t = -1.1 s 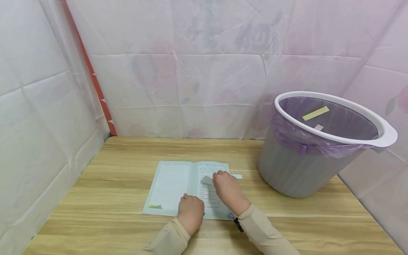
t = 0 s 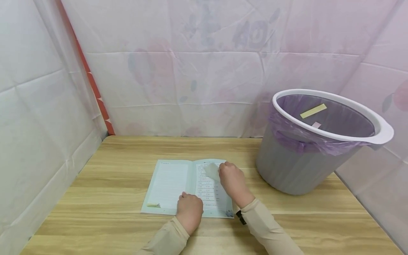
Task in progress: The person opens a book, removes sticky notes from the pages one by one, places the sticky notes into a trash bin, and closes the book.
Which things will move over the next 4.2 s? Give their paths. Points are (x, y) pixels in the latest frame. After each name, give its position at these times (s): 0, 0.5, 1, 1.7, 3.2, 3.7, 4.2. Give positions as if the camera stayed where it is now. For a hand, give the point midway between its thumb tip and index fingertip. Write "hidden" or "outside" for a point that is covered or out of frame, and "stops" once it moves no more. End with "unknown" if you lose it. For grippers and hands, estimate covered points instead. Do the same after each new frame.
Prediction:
pale green square sticky note: (212, 171) (221, 162) (256, 128) (319, 120) hidden hidden hidden
light blue sticky strip: (234, 174) (234, 174) (234, 174) (234, 174) (226, 172) (225, 169) hidden
right hand: (228, 173) (234, 166) (283, 136) (349, 115) (237, 175) (239, 170) unknown

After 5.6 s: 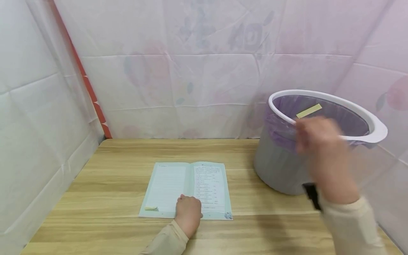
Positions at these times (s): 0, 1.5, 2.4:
light green workbook: (187, 190) (189, 186) (170, 184)
left hand: (201, 213) (205, 204) unknown
right hand: (303, 129) (235, 188) unknown

